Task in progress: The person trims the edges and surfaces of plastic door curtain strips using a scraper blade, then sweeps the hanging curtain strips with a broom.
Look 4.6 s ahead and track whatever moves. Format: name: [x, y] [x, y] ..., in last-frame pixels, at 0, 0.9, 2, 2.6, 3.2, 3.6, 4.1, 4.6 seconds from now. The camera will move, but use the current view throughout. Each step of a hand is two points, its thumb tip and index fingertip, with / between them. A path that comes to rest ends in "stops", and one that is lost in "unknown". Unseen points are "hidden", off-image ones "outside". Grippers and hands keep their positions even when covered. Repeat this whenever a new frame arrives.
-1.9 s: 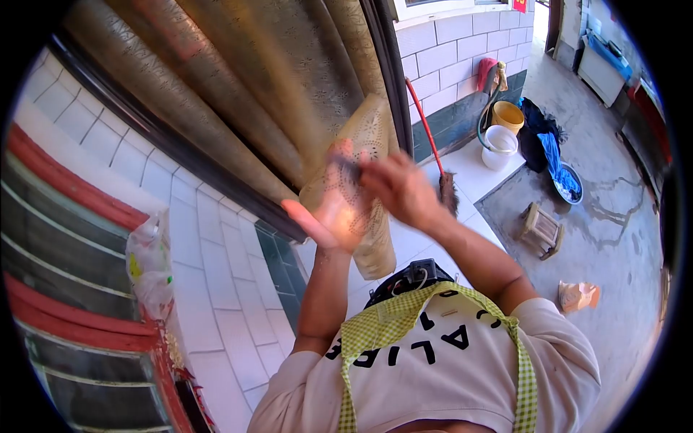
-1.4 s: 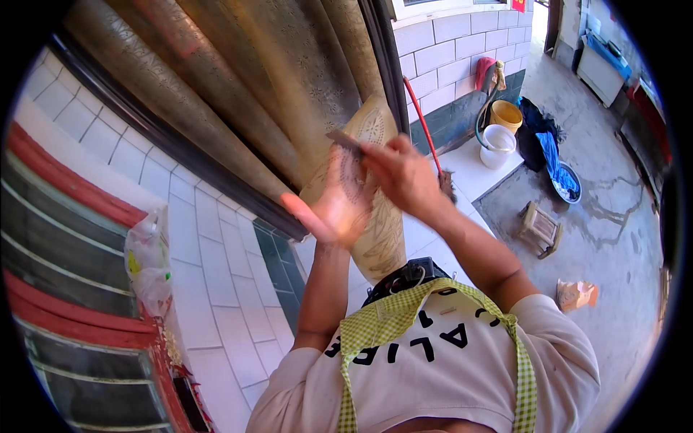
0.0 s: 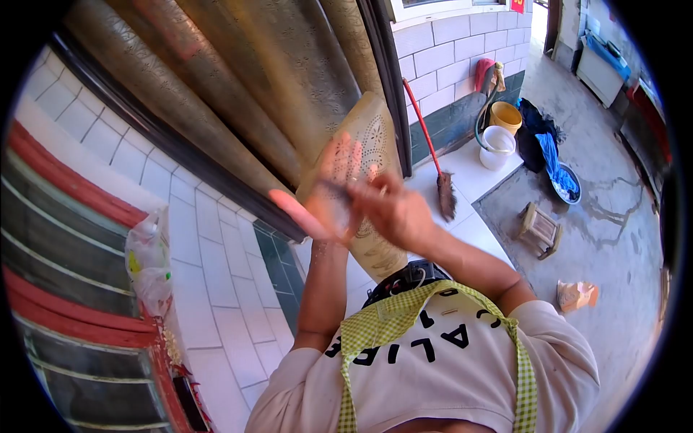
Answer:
green-handled scraper knife: [351, 197] [386, 121] [362, 158] [361, 167] [351, 165] [343, 185] [345, 191] [357, 171]
translucent patterned plastic curtain strip: [323, 103] [331, 111] [324, 114] [322, 114] [314, 120] [313, 121] [314, 124] [316, 117]
left hand: [266, 200]/[338, 138] [272, 205]/[338, 142] [271, 204]/[339, 146] [276, 199]/[344, 145] [278, 202]/[343, 149] [269, 198]/[330, 141] [271, 186]/[319, 136] [274, 193]/[331, 143]
right hand: [366, 202]/[351, 187] [392, 129]/[387, 120] [370, 174]/[364, 163] [368, 182]/[361, 166] [366, 180]/[354, 161] [360, 193]/[350, 175] [361, 206]/[347, 188] [375, 182]/[360, 167]

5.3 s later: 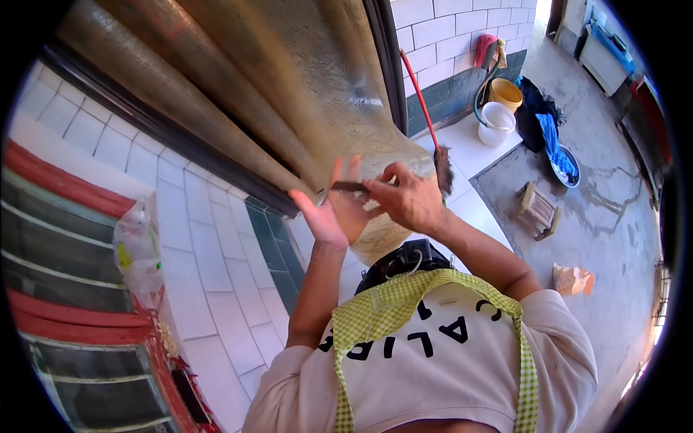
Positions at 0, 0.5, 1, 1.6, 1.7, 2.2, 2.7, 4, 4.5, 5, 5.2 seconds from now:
green-handled scraper knife: [365, 187] [410, 136] [368, 170] [366, 155] [365, 156] [364, 143] [351, 165] [385, 228] [426, 155] [430, 139] [419, 173]
translucent patterned plastic curtain strip: [338, 108] [352, 120] [334, 108] [325, 112] [325, 110] [323, 105] [327, 107] [329, 119] [337, 119] [332, 117] [342, 126]
left hand: [287, 193]/[343, 155] [319, 175]/[355, 159] [322, 171]/[348, 147] [295, 181]/[346, 145] [292, 184]/[356, 142] [286, 182]/[338, 136] [289, 187]/[345, 148] [271, 195]/[325, 150] [331, 194]/[347, 183] [324, 195]/[340, 186] [328, 198]/[345, 190]
right hand: [377, 202]/[367, 186] [416, 147]/[415, 130] [374, 183]/[371, 169] [373, 169]/[369, 151] [370, 174]/[366, 155] [376, 158]/[367, 140] [367, 181]/[354, 162] [402, 233]/[387, 222] [423, 158]/[427, 157] [426, 143]/[436, 140] [411, 148]/[409, 154]

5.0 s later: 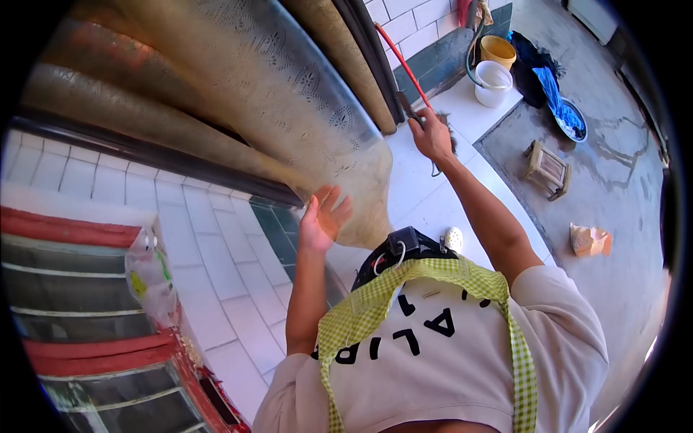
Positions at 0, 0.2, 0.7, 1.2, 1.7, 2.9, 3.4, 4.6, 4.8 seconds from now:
green-handled scraper knife: [414, 116] [407, 154] [402, 171] [407, 166] [384, 163] [353, 188] [356, 190] [357, 189] [365, 149]
translucent patterned plastic curtain strip: [303, 114] [315, 121] [314, 131] [320, 129] [310, 138] [298, 131] [297, 129] [295, 101] [300, 101]
left hand: [310, 195]/[325, 183] [313, 197]/[329, 187] [309, 191]/[297, 180] [333, 173]/[341, 165] [305, 174]/[337, 155] [272, 181]/[333, 134] [264, 193]/[333, 133] [272, 181]/[334, 133] [278, 175]/[338, 135]
right hand: [410, 121]/[420, 115] [394, 129]/[393, 136] [387, 150]/[369, 154] [396, 130]/[392, 136] [386, 175]/[393, 155] [357, 195]/[368, 189] [362, 204]/[370, 196] [363, 208]/[368, 195] [366, 161]/[375, 152]

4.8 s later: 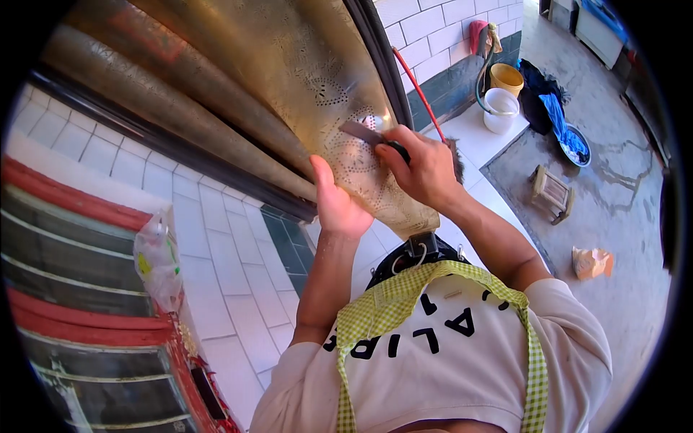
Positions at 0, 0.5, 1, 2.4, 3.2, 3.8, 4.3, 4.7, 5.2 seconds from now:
green-handled scraper knife: [381, 141] [371, 186] [398, 165] [401, 148] [377, 170] [375, 161] [369, 186] [396, 140] [364, 136]
translucent patterned plastic curtain strip: [330, 97] [328, 98] [327, 102] [311, 97] [318, 91] [322, 93] [324, 92] [327, 104] [343, 102]
left hand: [306, 156]/[359, 130] [305, 153]/[355, 128] [316, 154]/[345, 136] [323, 149]/[364, 134] [320, 143]/[363, 127] [314, 140]/[359, 123] [308, 142]/[353, 125] [316, 152]/[337, 140] [312, 152]/[359, 141]
right hand: [382, 151]/[389, 144] [381, 198]/[382, 185] [396, 173]/[400, 162] [398, 152]/[402, 142] [383, 182]/[387, 172] [378, 175]/[389, 164] [375, 199]/[376, 182] [402, 152]/[398, 137] [376, 142]/[370, 128]

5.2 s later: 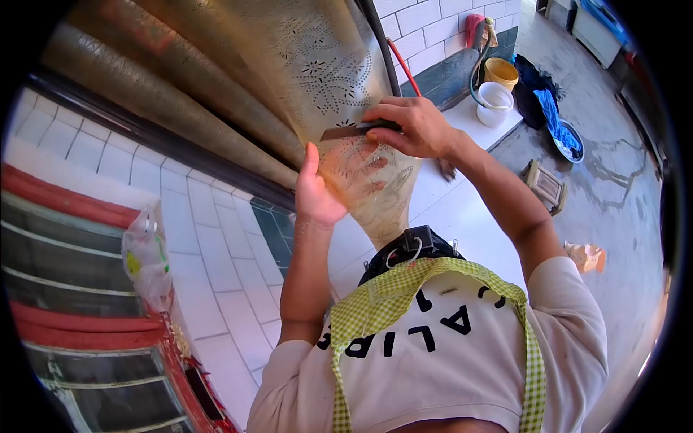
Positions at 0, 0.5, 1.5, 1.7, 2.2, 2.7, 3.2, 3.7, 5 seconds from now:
green-handled scraper knife: [363, 128] [396, 187] [441, 117] [437, 124] [419, 120] [371, 115] [293, 63] [195, 19] [219, 67]
translucent patterned plastic curtain strip: [336, 92] [333, 97] [359, 71] [356, 79] [235, 15] stops
translucent patterned plastic curtain strip: hidden hidden [260, 69] [260, 69] [260, 69] [260, 69] [220, 37] [218, 47] [207, 58]
left hand: [307, 144]/[356, 133] [302, 142]/[343, 129] [379, 240]/[379, 218] [364, 198]/[359, 196] [318, 158]/[320, 163] [267, 68]/[240, 82] [257, 73]/[251, 78] [252, 99]/[253, 94] [256, 103]/[249, 99]
right hand: [375, 134]/[369, 119] [406, 194]/[405, 179] [427, 103]/[432, 111] [419, 116]/[423, 122] [397, 107]/[404, 110] [363, 111]/[366, 107] [302, 64]/[293, 56] [207, 15]/[197, 11] [232, 61]/[218, 58]

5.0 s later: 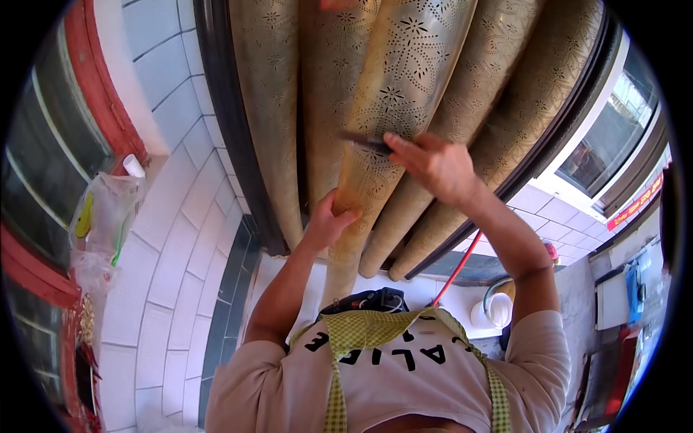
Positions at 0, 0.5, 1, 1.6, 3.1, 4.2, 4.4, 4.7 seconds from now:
green-handled scraper knife: [379, 146] [391, 115] [374, 173] [419, 132] [378, 186] [370, 202] [359, 236] [384, 154]
translucent patterned plastic curtain strip: [384, 124] [382, 142] [377, 138] [381, 146] [386, 137] [370, 166] [368, 172] [367, 173]
left hand: [358, 212]/[353, 192] [356, 218]/[352, 194] [342, 222]/[343, 195] [334, 213]/[340, 188] [356, 221]/[357, 211] [346, 253]/[350, 237] stops
right hand: [399, 160]/[391, 137] [409, 134]/[404, 108] [396, 188]/[389, 166] [414, 143]/[416, 120] [384, 200]/[400, 186] [376, 214]/[390, 207] [367, 242]/[377, 232] [387, 167]/[401, 160]

